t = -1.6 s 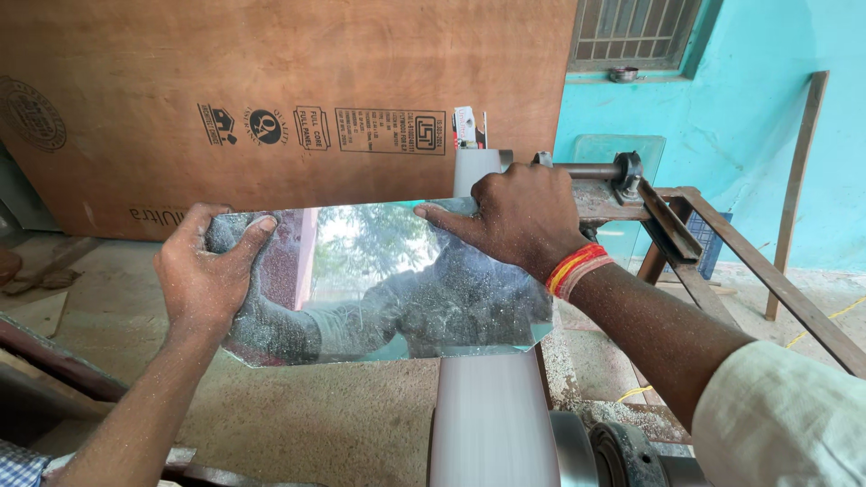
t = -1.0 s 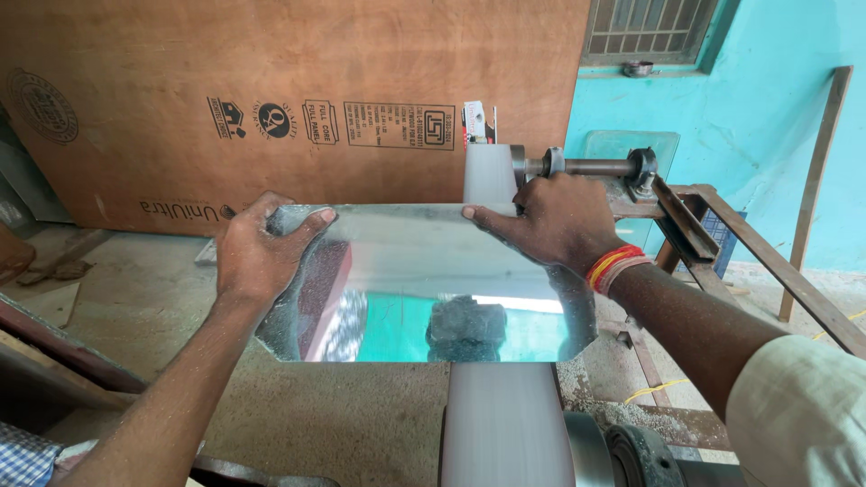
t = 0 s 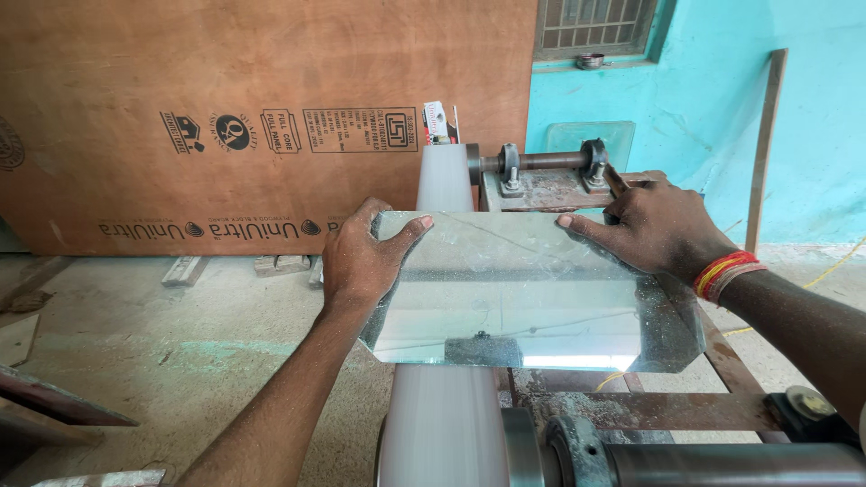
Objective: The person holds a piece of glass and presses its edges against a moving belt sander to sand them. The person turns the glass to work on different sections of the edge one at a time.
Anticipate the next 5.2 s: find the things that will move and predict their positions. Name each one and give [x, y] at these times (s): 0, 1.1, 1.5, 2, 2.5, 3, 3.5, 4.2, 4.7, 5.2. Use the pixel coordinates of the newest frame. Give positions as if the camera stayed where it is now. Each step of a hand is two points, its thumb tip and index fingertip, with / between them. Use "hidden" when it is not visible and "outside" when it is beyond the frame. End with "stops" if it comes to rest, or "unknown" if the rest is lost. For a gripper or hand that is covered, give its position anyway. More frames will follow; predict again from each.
reflective glass pane with clipped corners: [525, 285] [488, 268] [420, 276] [359, 289] [385, 291] [467, 287] [537, 289] [583, 260] [604, 179] [534, 114]
left hand: [432, 228]/[391, 221] [389, 206]/[344, 200] [302, 225]/[265, 218] [244, 236]/[209, 232] [283, 234]/[252, 239] [368, 227]/[331, 226] [443, 221]/[403, 221] [467, 191]/[426, 195] [434, 140]/[374, 130] [458, 121]/[386, 165]
right hand: [570, 223]/[625, 220] [550, 208]/[621, 220] [457, 210]/[525, 217] [395, 221]/[465, 228] [424, 228]/[476, 228] [509, 227]/[563, 247] [587, 232]/[646, 252] [645, 192]/[723, 206] [648, 72]/[732, 40] unknown

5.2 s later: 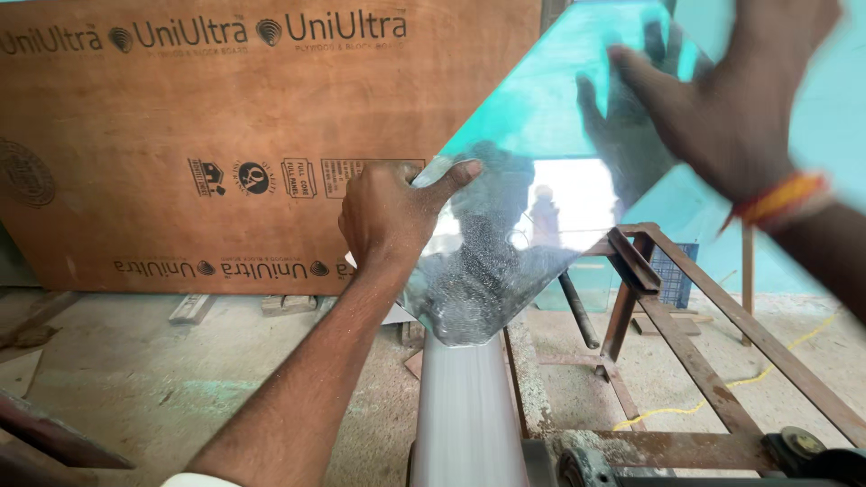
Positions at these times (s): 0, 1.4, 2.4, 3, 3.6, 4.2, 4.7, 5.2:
reflective glass pane with clipped corners: [548, 169] [535, 232] [529, 233] [519, 260] [521, 234] [535, 215] [523, 243] [517, 271]
left hand: [483, 173]/[419, 206] [432, 243]/[418, 249] [424, 256]/[416, 263] [431, 269]/[412, 277] [417, 260]/[405, 263] [409, 250]/[401, 247] [415, 261]/[409, 262] [424, 275]/[406, 284]

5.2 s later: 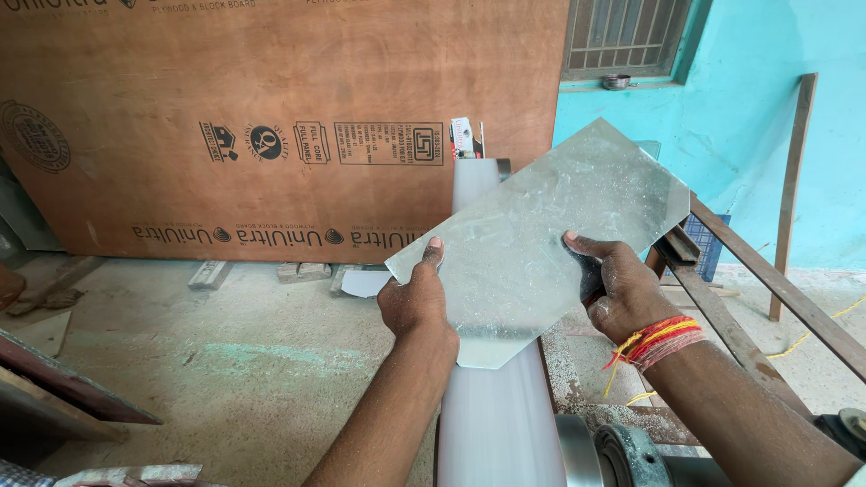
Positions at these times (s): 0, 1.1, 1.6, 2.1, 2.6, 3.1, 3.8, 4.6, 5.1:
reflective glass pane with clipped corners: [541, 241] [506, 183] [477, 189] [472, 216] [471, 223] [487, 223] [515, 223] [520, 221] [519, 216]
left hand: [440, 245]/[421, 255] [436, 230]/[430, 261] [457, 230]/[442, 227] [452, 240]/[438, 240] [450, 244]/[432, 246] [465, 245]/[444, 246] [488, 246]/[470, 245] stops
right hand: [569, 235]/[582, 243] [528, 208]/[526, 222] [511, 216]/[522, 237] [504, 226]/[513, 241] [502, 232]/[513, 252] [520, 234]/[533, 252] [548, 236]/[560, 258] [552, 234]/[561, 252] [553, 229]/[561, 248]

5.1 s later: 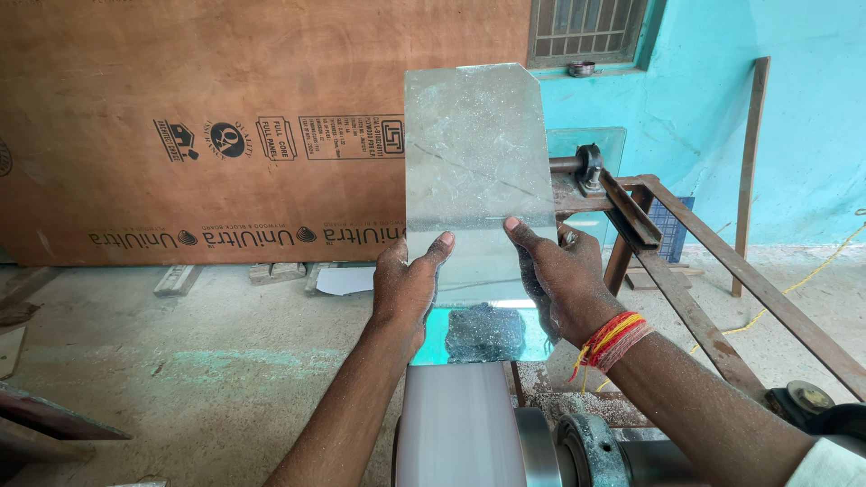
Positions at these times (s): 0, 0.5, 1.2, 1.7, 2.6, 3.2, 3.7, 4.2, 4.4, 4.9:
reflective glass pane with clipped corners: [479, 211] [484, 211] [463, 198] [436, 193] [438, 234] [473, 222] [482, 186] [474, 172] [461, 172] [415, 187]
left hand: [448, 239]/[435, 239] [452, 241]/[440, 239] [429, 237]/[426, 235] [403, 237]/[403, 230] [405, 255]/[399, 258] [440, 248]/[424, 256] [446, 234]/[440, 240] [439, 233]/[432, 227] [423, 233]/[419, 233] [381, 236]/[379, 231]
right hand: [512, 224]/[522, 242] [515, 226]/[527, 248] [497, 226]/[497, 233] [472, 226]/[471, 232] [472, 242]/[472, 247] [505, 237]/[511, 251] [517, 224]/[530, 248] [512, 222]/[512, 230] [496, 224]/[495, 230] [453, 226]/[453, 228]

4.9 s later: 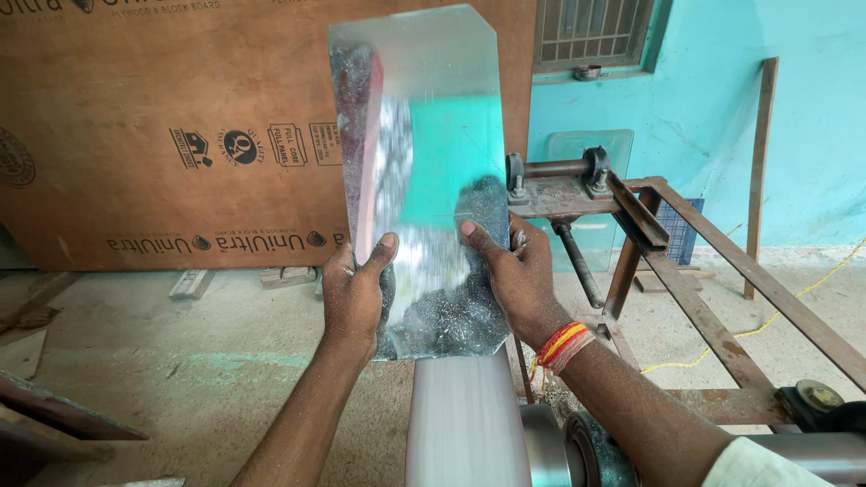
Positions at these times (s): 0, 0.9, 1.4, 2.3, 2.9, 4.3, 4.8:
reflective glass pane with clipped corners: [426, 191] [473, 233] [492, 207] [450, 192] [434, 194] [468, 206] [439, 215]
left hand: [393, 238]/[390, 234] [442, 254]/[424, 264] [458, 236]/[432, 244] [414, 233]/[405, 253] [399, 239]/[396, 240] [428, 237]/[425, 246] [401, 243]/[393, 251]
right hand: [464, 228]/[463, 231] [508, 244]/[517, 261] [531, 227]/[541, 252] [494, 220]/[488, 232] [478, 222]/[469, 228] [514, 227]/[515, 245] [482, 232]/[478, 239]

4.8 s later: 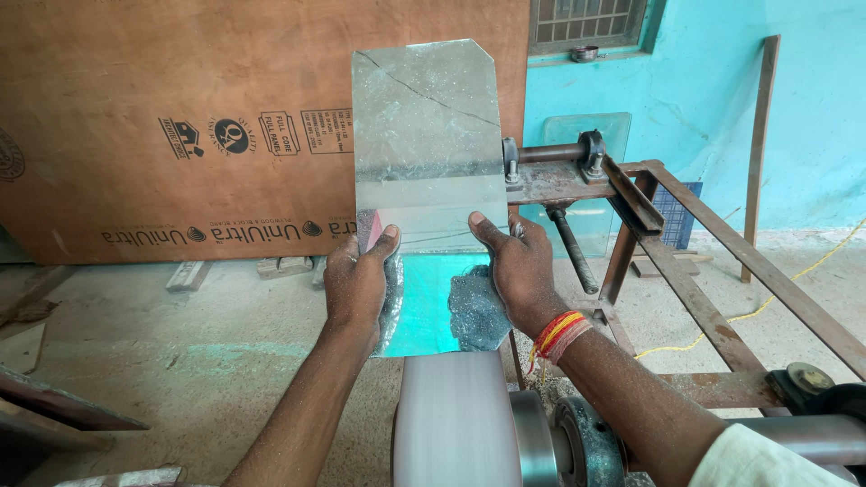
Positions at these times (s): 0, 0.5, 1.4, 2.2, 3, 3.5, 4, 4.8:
reflective glass pane with clipped corners: [432, 200] [466, 184] [422, 205] [523, 58] [456, 187] [429, 195] [422, 206] [433, 208]
left hand: [394, 230]/[387, 238] [428, 222]/[422, 226] [382, 236]/[361, 252] [477, 214]/[456, 182] [427, 180]/[416, 188] [402, 194]/[379, 202] [398, 204]/[359, 208] [409, 209]/[380, 213]
right hand: [476, 216]/[472, 224] [514, 205]/[525, 234] [467, 220]/[478, 254] [459, 142]/[464, 127] [480, 183]/[479, 175] [451, 184]/[458, 174] [449, 194]/[450, 179] [467, 195]/[466, 191]

